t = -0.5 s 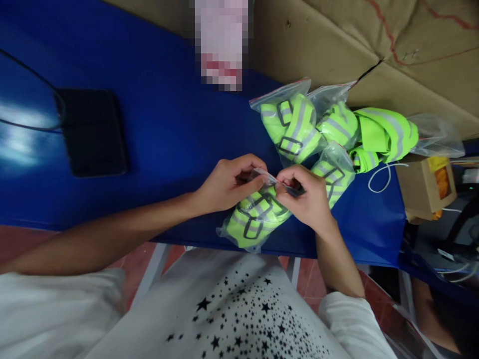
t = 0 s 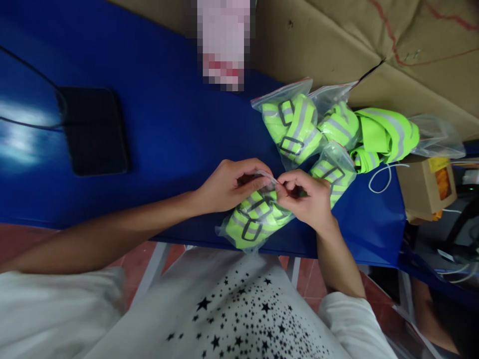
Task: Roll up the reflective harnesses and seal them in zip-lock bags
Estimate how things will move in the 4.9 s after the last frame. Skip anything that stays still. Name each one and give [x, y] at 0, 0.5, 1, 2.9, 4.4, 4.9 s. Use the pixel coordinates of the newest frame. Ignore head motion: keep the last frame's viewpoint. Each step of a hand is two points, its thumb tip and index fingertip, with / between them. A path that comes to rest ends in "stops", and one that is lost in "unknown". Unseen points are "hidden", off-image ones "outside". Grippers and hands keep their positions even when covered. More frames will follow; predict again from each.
zip-lock bag with rolled neon harness: [254, 214] [255, 215] [249, 213] [348, 139] stops
neon reflective harness with black buckle: [383, 138] [383, 138] [383, 138] hidden [287, 184] [265, 187]
left hand: [271, 181]/[272, 181] [274, 183]/[274, 185] [272, 169]/[268, 179] [303, 186]/[306, 156] [242, 158]/[240, 115] [233, 143]/[236, 143]
right hand: [278, 188]/[278, 187] [275, 189]/[277, 188] [272, 189]/[287, 198] unknown

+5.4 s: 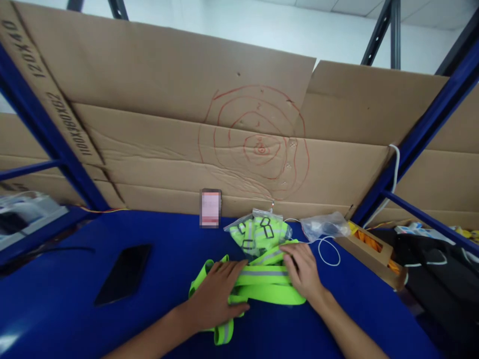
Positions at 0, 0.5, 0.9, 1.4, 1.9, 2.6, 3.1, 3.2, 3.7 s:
neon reflective harness with black buckle: [251, 284] [242, 274] [242, 272] [222, 271] [214, 277] [212, 285] [212, 278] stops
left hand: [244, 312]/[251, 265] [220, 272]/[231, 259] [222, 271]/[229, 256] [262, 287]/[279, 247] [248, 244]/[259, 216] [241, 237]/[250, 235] [240, 243]/[246, 231] [240, 244]/[247, 233] [243, 239]/[245, 226]
right hand: [285, 257]/[278, 251] [294, 243]/[289, 244] [292, 265]/[285, 242] [274, 261]/[278, 244] [256, 215]/[273, 226] [251, 249]/[251, 214] [254, 240]/[249, 228] [251, 242]/[248, 229] [259, 234]/[253, 225]

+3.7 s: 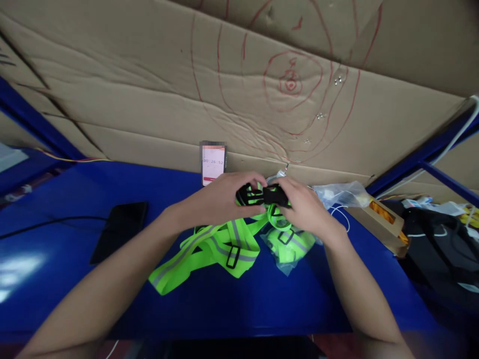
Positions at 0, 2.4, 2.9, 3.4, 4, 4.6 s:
neon reflective harness with black buckle: [225, 244] hidden hidden [240, 233] [248, 236] [255, 235]

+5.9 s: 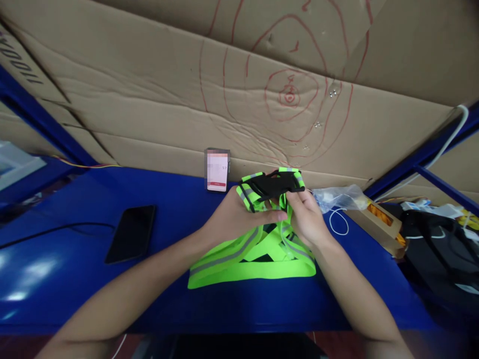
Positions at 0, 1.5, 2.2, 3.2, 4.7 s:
neon reflective harness with black buckle: [262, 234] [277, 225] [259, 235] [264, 247] [263, 222]
left hand: [292, 218]/[282, 188] [293, 231]/[298, 212] [292, 234]/[298, 221] [284, 253]/[305, 233] [283, 213]/[289, 206]
right hand: [284, 189]/[274, 175] [299, 202]/[313, 179] [299, 231]/[288, 223] [282, 222]/[276, 197] [278, 205]/[274, 197]

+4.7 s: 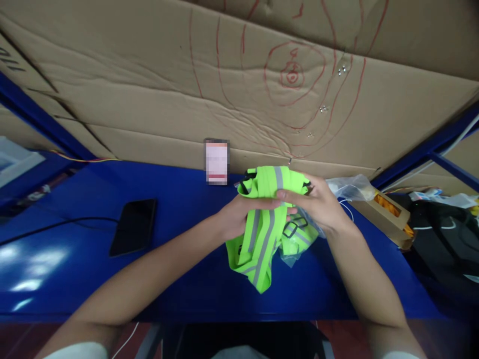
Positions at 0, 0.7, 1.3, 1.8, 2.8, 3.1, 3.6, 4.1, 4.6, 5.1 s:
neon reflective harness with black buckle: [263, 214] [266, 224] [264, 216] [268, 264] [281, 242] [278, 228] [275, 229] [269, 238] [267, 255] [249, 257]
left hand: [285, 205]/[292, 198] [302, 238]/[302, 216] [271, 211]/[293, 210] [290, 259]/[297, 249] [265, 317]/[287, 315] [247, 293]/[251, 297] [276, 318]/[280, 273] [237, 309]/[236, 306] [275, 265]/[281, 250] [262, 267]/[268, 241]
right hand: [280, 197]/[276, 188] [285, 212]/[275, 181] [288, 214]/[268, 195] [272, 238]/[263, 217] unknown

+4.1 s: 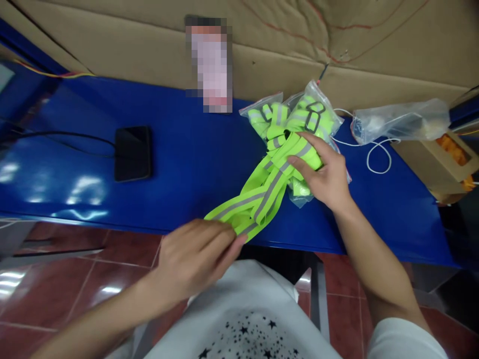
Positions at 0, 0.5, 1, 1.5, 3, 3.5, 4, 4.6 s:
neon reflective harness with black buckle: [278, 175] [274, 192] [252, 192] [257, 184] [248, 180] [257, 174] [259, 169] [233, 168]
left hand: [238, 237]/[238, 234] [283, 204]/[293, 190] [268, 204]/[277, 179] [268, 198]/[278, 180] [248, 191]/[268, 182] [265, 192]/[269, 177] [257, 186]/[255, 170] [255, 175]/[262, 157]
right hand: [289, 159]/[294, 133] [290, 176]/[290, 146] [273, 187]/[250, 177] [275, 194]/[266, 150] [263, 195]/[245, 174] [271, 184]/[275, 140] [258, 186]/[263, 159] [246, 198]/[238, 161]

